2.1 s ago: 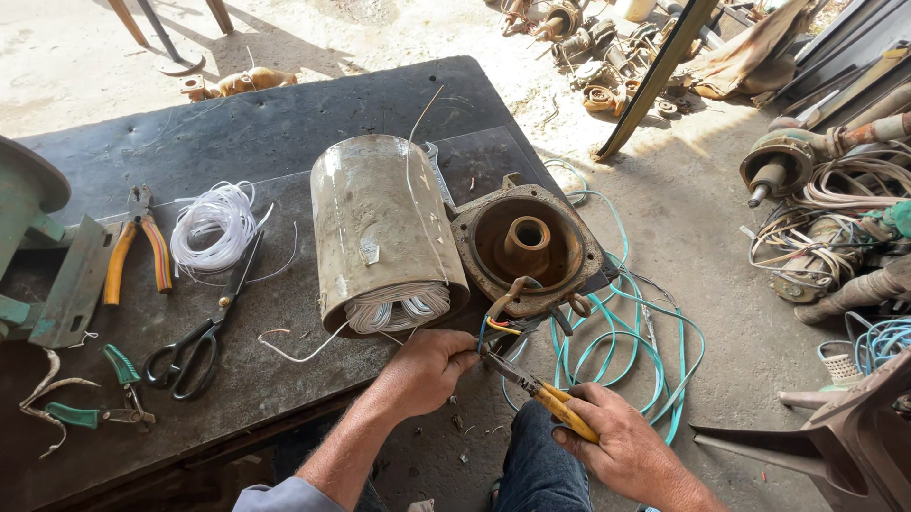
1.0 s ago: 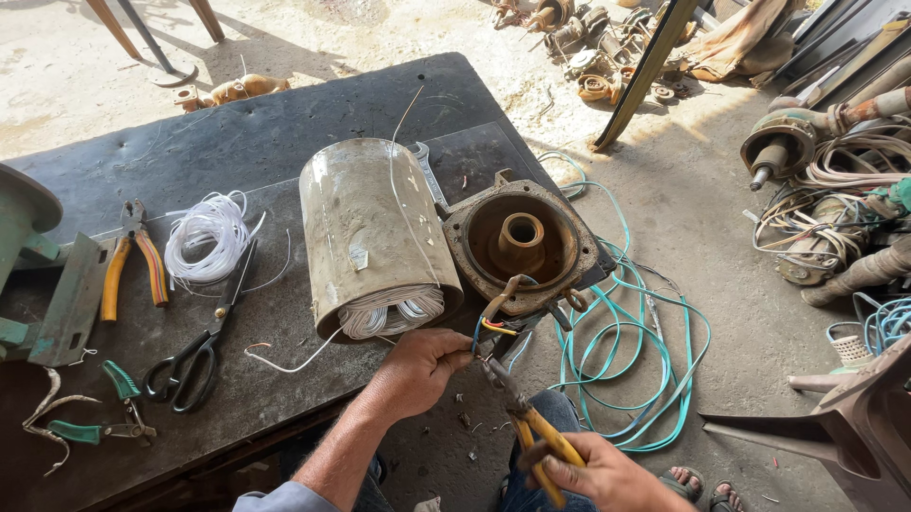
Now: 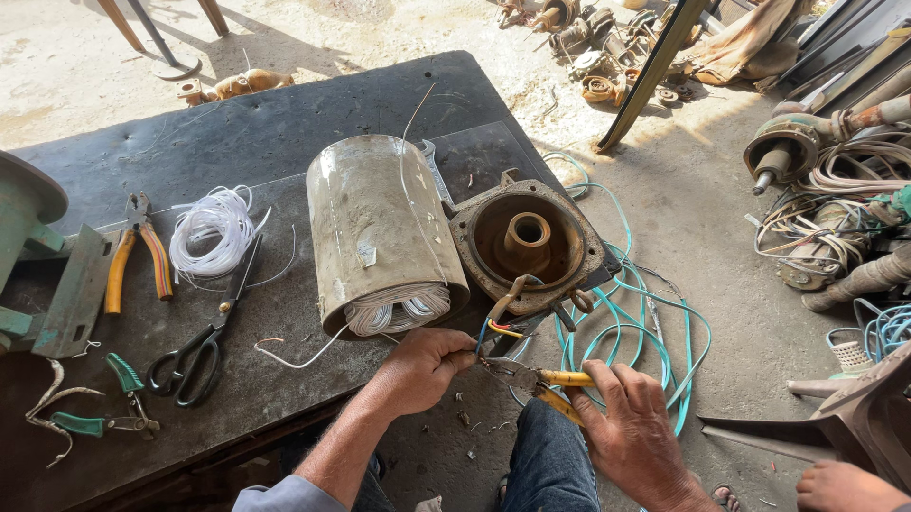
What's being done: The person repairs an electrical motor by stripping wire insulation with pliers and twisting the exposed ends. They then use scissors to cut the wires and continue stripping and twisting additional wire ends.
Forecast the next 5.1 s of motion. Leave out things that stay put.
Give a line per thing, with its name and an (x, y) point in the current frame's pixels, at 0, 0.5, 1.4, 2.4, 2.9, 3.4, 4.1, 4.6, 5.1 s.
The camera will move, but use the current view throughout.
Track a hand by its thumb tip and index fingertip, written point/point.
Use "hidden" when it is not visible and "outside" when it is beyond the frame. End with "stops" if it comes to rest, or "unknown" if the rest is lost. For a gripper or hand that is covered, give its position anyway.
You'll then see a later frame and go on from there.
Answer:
yellow-handled pliers: (548, 383) (548, 382) (550, 384) (529, 432) (534, 421) (518, 440) (546, 406) (539, 408) (522, 430)
right hand: (579, 421)/(569, 387) (582, 410)/(569, 383) (579, 411)/(565, 382) (549, 475)/(529, 479) (545, 465)/(533, 438) (544, 470)/(531, 484) (554, 444)/(557, 400) (551, 447)/(551, 406) (519, 477)/(526, 444)

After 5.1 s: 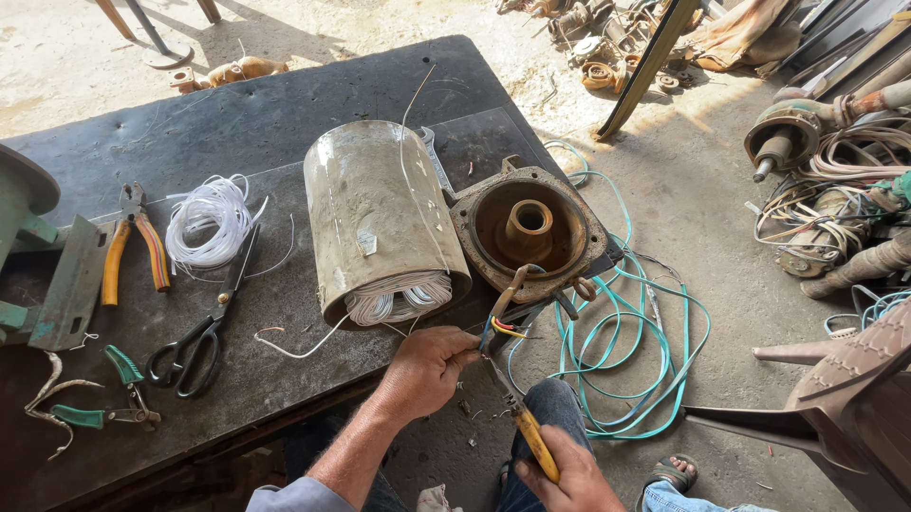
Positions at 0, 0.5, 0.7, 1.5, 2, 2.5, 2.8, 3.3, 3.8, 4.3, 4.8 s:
yellow-handled pliers: (524, 418) (536, 416) (521, 409) (540, 377) (520, 419) (520, 406) (525, 398) (529, 405) (532, 422) (551, 393) (551, 394)
right hand: (521, 465)/(527, 432) (534, 458)/(527, 429) (527, 449)/(515, 424) (549, 414)/(541, 384) (537, 434)/(519, 446) (516, 445)/(515, 413) (519, 430)/(527, 393) (525, 441)/(534, 419) (541, 453)/(522, 439) (551, 433)/(560, 393) (560, 433)/(564, 395)

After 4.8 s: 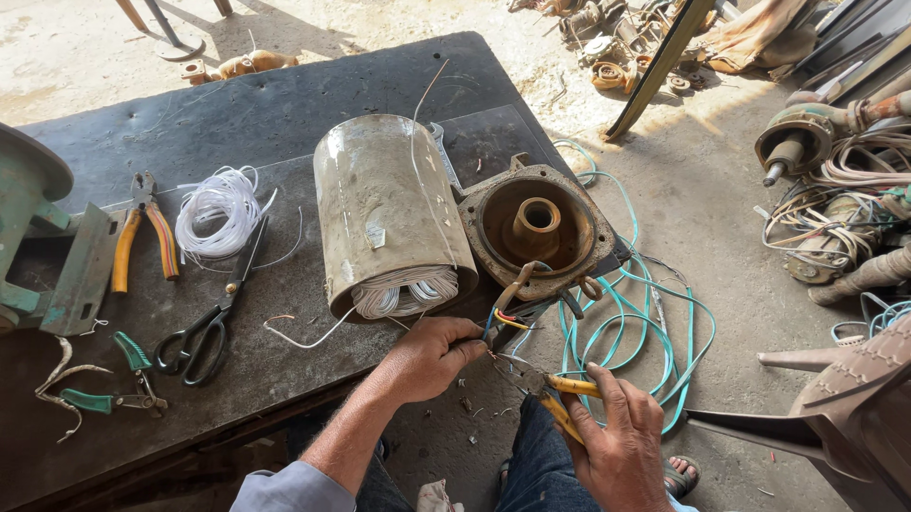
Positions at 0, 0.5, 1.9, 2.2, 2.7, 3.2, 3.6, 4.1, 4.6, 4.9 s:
yellow-handled pliers: (554, 393) (553, 391) (552, 417) (536, 415) (496, 404) (492, 402) (493, 399) (494, 397) (506, 408) (502, 414)
left hand: (484, 348)/(486, 344) (483, 348)/(487, 345) (482, 357)/(491, 320) (483, 347)/(487, 331) (485, 359)/(491, 336) (485, 361)/(489, 342) (487, 361)/(488, 340) stops
right hand: (562, 432)/(567, 394) (568, 430)/(567, 392) (551, 470)/(532, 413) (541, 446)/(521, 406) (507, 429)/(481, 408) (488, 423)/(472, 411) (479, 418)/(469, 415) (478, 414)/(475, 419) (508, 428)/(489, 418) (499, 441)/(489, 428)

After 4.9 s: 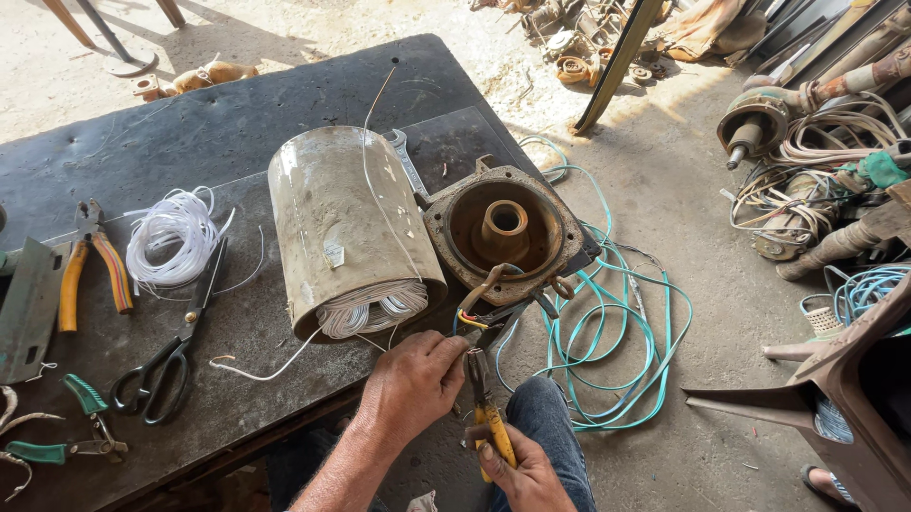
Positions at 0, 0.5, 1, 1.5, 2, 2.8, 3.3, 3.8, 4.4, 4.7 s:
yellow-handled pliers: (487, 418) (532, 382) (538, 400) (510, 446) (523, 400) (516, 417) (523, 402) (522, 407) (520, 420) (524, 404)
left hand: (460, 361)/(461, 342) (468, 368)/(467, 352) (467, 369)/(467, 353) (460, 367)/(470, 346) (439, 363)/(434, 331) (457, 383)/(449, 373) (460, 340)/(457, 341) (458, 340)/(459, 347) (457, 344)/(464, 348) (452, 343)/(455, 335)
right hand: (485, 446)/(475, 434) (539, 417)/(546, 383) (535, 430)/(549, 420) (522, 474)/(513, 482) (532, 440)/(522, 425) (528, 450)/(518, 449) (539, 428)/(530, 434) (543, 429)/(525, 433) (543, 431)/(535, 452) (533, 443)/(528, 429)

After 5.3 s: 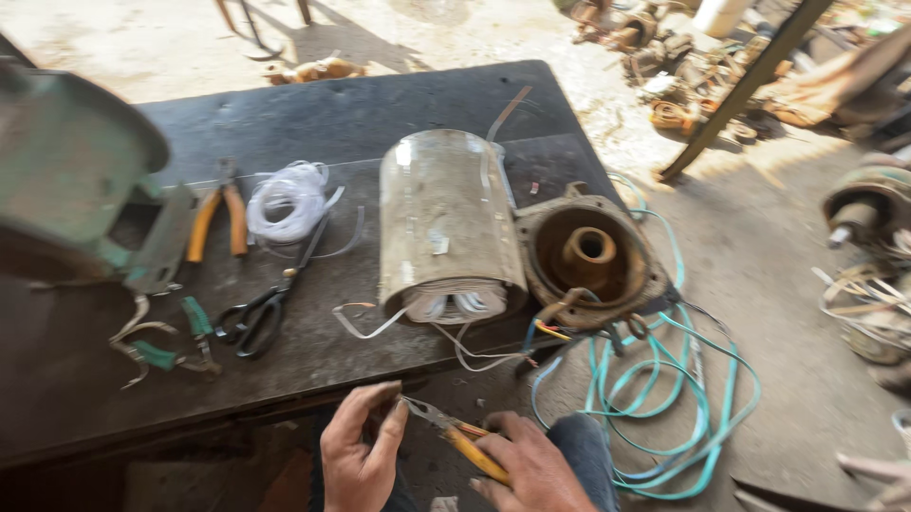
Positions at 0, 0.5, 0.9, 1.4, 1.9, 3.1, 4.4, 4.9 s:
yellow-handled pliers: (458, 434) (320, 313) (320, 313) (320, 313) (320, 313) (320, 313) (329, 313) (428, 434)
left hand: (402, 407)/(399, 389) (373, 437)/(367, 420) (535, 395)/(496, 336) (545, 369)/(509, 351) (518, 377)/(507, 355) (461, 372)/(467, 360) (348, 329)/(309, 294) (442, 456)/(430, 419)
right hand: (477, 486)/(475, 437) (427, 447)/(428, 416) (574, 382)/(572, 362) (538, 343)/(534, 305) (539, 346)/(541, 320) (501, 379)/(495, 349) (437, 488)/(440, 462) (443, 496)/(436, 446)

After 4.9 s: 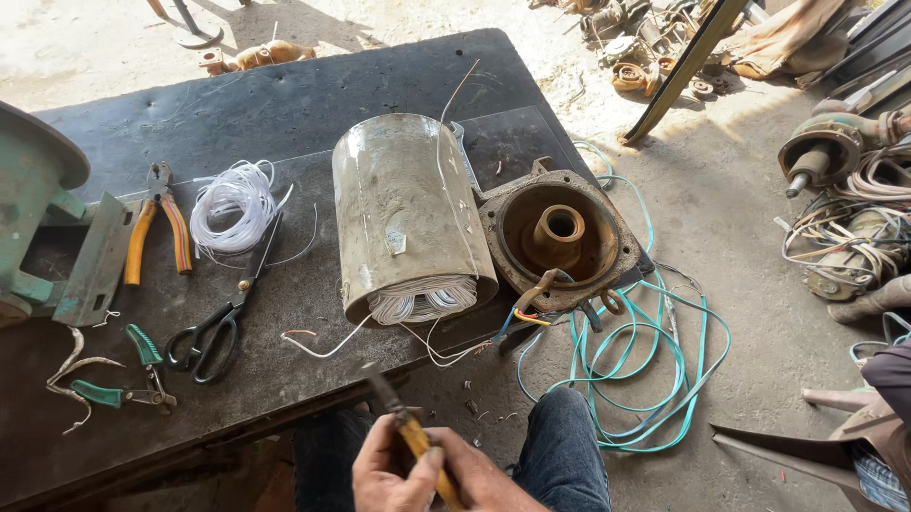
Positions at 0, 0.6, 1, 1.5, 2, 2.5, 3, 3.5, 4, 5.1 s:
yellow-handled pliers: (413, 434) (518, 389) (503, 373) (503, 371) (410, 421) (294, 325) stops
left hand: (431, 451)/(415, 415) (479, 352)/(473, 332) (465, 339)/(465, 333) (466, 338)/(463, 334) (379, 381)/(380, 366) (402, 358)/(393, 315) (524, 350)/(523, 312) (511, 329)/(522, 326) (473, 344)/(466, 324) (497, 352)/(512, 355)
right hand: (435, 490)/(424, 442) (507, 413)/(501, 388) (488, 391)/(481, 366) (490, 396)/(495, 381) (415, 448)/(419, 414) (520, 356)/(533, 311) (541, 358)/(546, 337) (555, 327)/(553, 309) (569, 322)/(578, 289) (521, 358)/(528, 349)

